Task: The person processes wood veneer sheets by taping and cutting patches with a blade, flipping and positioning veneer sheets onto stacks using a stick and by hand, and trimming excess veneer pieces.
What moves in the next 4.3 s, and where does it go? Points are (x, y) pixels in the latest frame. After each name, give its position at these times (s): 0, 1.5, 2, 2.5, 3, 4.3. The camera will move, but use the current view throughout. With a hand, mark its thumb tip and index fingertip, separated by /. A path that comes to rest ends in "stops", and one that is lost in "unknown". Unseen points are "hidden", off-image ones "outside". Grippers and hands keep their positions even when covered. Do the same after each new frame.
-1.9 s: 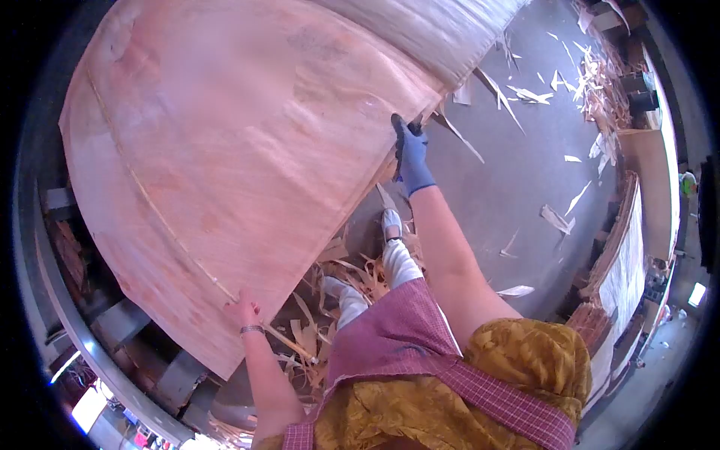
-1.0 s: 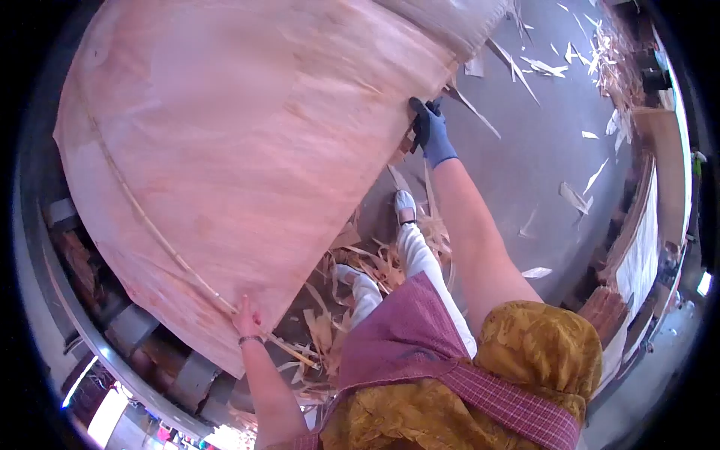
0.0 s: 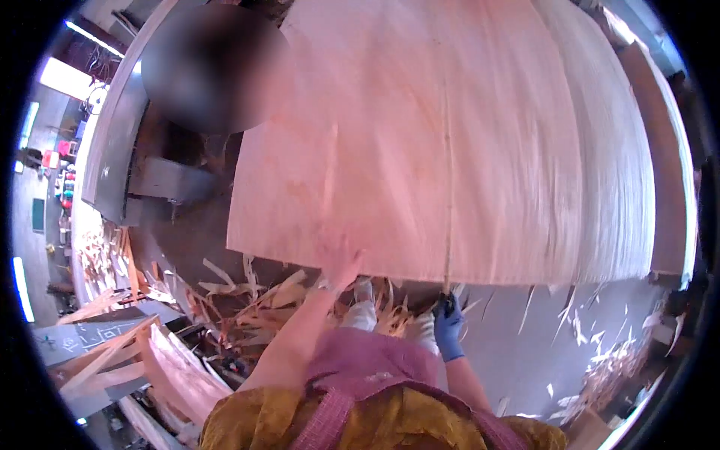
long thin bamboo stick: (449, 169) (260, 39) (207, 59) (224, 63) (275, 89) (358, 45)
large veneer sheet: (405, 146) (388, 56) stops
left hand: (362, 252)/(346, 226) (262, 381)/(259, 378) (159, 324)/(156, 323) (134, 288)/(134, 286) (134, 268)/(133, 262) (150, 286)/(151, 282)
right hand: (443, 302)/(448, 291) (291, 100)/(293, 113) (217, 100)/(221, 111) (222, 157)/(235, 158) (262, 206)/(273, 210) (342, 202)/(351, 195)

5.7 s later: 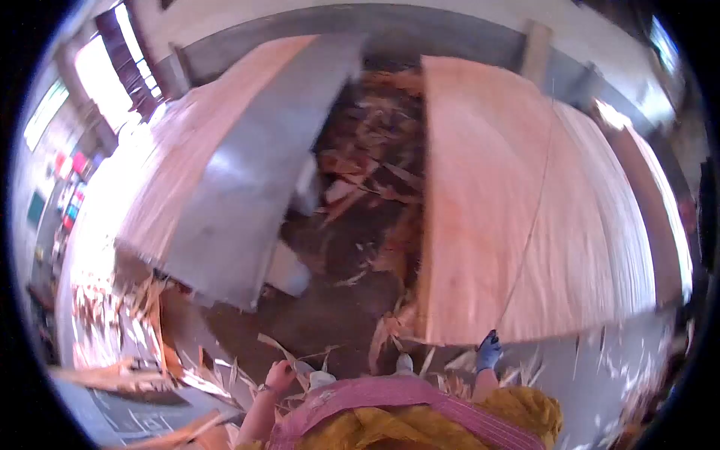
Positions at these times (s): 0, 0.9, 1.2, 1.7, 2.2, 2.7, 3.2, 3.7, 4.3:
long thin bamboo stick: (538, 208) (163, 224) (164, 217) (149, 199) (138, 183) (128, 194) (117, 206) (105, 221) (173, 259)
large veneer sheet with a hole: (202, 141) (202, 141) (202, 141) (202, 141) (169, 179) (140, 172) (150, 172) (130, 172) (133, 182)
left hand: (296, 372)/(291, 363) (150, 260)/(148, 260) (149, 245)/(149, 245) (127, 234)/(129, 237) (117, 230)/(120, 233) (121, 239)/(125, 237) (119, 232)/(120, 235) (101, 223)/(107, 226) (102, 244)/(107, 240)
right hand: (485, 339)/(490, 338) (163, 258)/(168, 253) (151, 247)/(161, 231) (152, 235)/(159, 229) (138, 220)/(144, 211) (108, 199)/(114, 191) (126, 225)/(127, 227) (95, 200)/(98, 203) (153, 235)/(158, 240)

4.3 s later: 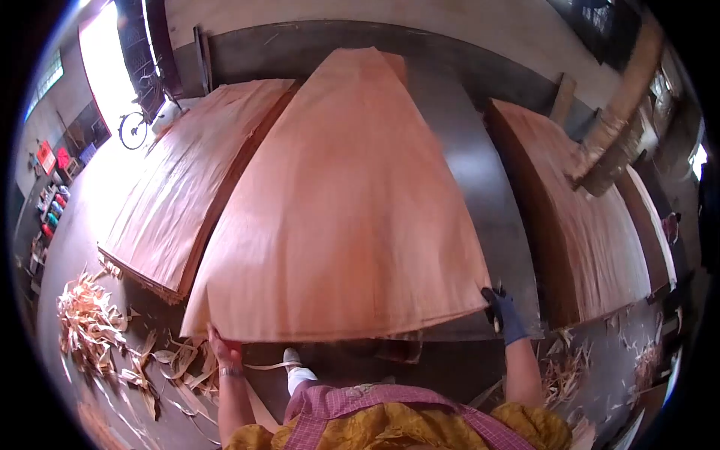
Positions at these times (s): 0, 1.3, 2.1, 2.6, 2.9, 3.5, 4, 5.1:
long thin bamboo stick: (494, 313) hidden (516, 331) (378, 264) (412, 160) stops
large veneer sheet with a hole: (343, 202) (386, 185) (431, 209) (408, 213) (649, 378) stops
left hand: (209, 321)/(220, 310) (327, 295)/(327, 301) (330, 294)/(331, 300) (329, 299)/(331, 304) (362, 308)/(359, 308) (486, 372)/(479, 371) (513, 378)/(508, 376) outside
right hand: (484, 290)/(488, 296) (487, 301)/(484, 311) (525, 347)/(526, 350) (413, 318)/(412, 310) (457, 370)/(451, 367) outside outside outside

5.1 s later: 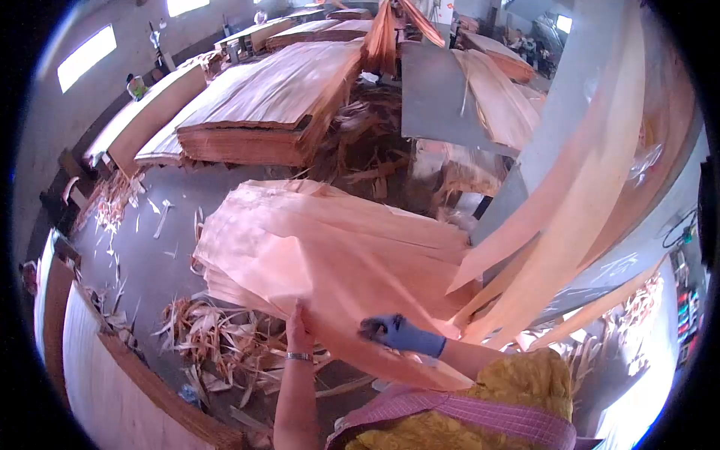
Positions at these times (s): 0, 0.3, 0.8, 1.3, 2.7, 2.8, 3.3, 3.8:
small rectangular veneer patch piece: (360, 298) (317, 289) (226, 276) (282, 248) hidden hidden hidden hidden
left hand: (297, 303)/(306, 301) (264, 279)/(270, 277) (162, 253)/(187, 241) (208, 219)/(218, 212) unknown
right hand: (365, 337)/(361, 324) (347, 304)/(347, 299) (321, 304)/(327, 305) (362, 263)/(380, 266) outside unknown

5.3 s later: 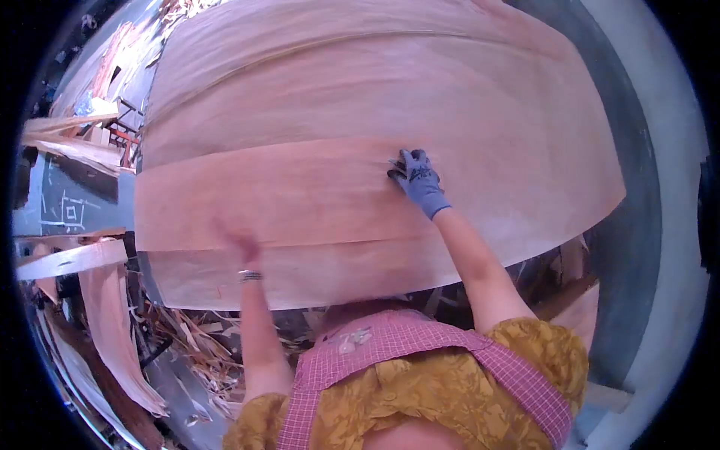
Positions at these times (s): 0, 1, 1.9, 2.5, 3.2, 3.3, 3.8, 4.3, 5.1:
small rectangular veneer patch piece: (287, 193) (288, 206) (288, 206) (288, 206) (288, 206) (288, 206) (288, 206) (288, 206) (264, 198)
small cutting blade: (395, 164) (293, 176) (390, 226) (313, 154) (371, 149) (399, 158) (429, 192) (445, 232) (391, 181)
left hand: (261, 213)/(240, 202) (282, 180)/(272, 166) (329, 183)/(319, 165) (323, 183)/(312, 168) (321, 174)/(302, 143) (322, 166)/(309, 141) (404, 179)/(406, 158) (423, 192)/(424, 166) (318, 186)/(299, 170)
right hand: (393, 174)/(403, 153) (300, 185)/(302, 172) (406, 227)/(404, 222) (325, 154)/(318, 150) (387, 147)/(383, 145) (412, 161)/(410, 157) (438, 196)/(441, 189) (450, 249)/(455, 242) (394, 182)/(391, 177)

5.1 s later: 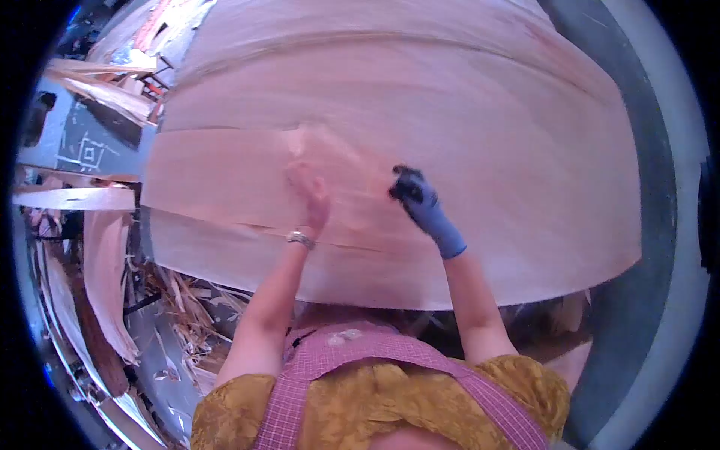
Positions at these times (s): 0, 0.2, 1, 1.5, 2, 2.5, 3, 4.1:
small rectangular veneer patch piece: (264, 182) (228, 187) (184, 194) (175, 194) stops
small cutting blade: (393, 192) (348, 232) (384, 179) (400, 159) hidden hidden hidden hidden
strip of white tape: hidden hidden hidden hidden hidden (53, 163) (68, 183) (72, 240)
left hand: (319, 181)/(303, 162) (271, 161)/(267, 132) (188, 163)/(196, 157) (127, 177)/(129, 172) (35, 148)/(51, 137) (60, 193)/(72, 191) (90, 226)/(103, 226) (30, 185)/(38, 178)
right hand: (395, 195)/(394, 189) (356, 234)/(356, 228) (382, 197)/(387, 176) (395, 167)/(395, 151) (68, 170)/(69, 162) unknown

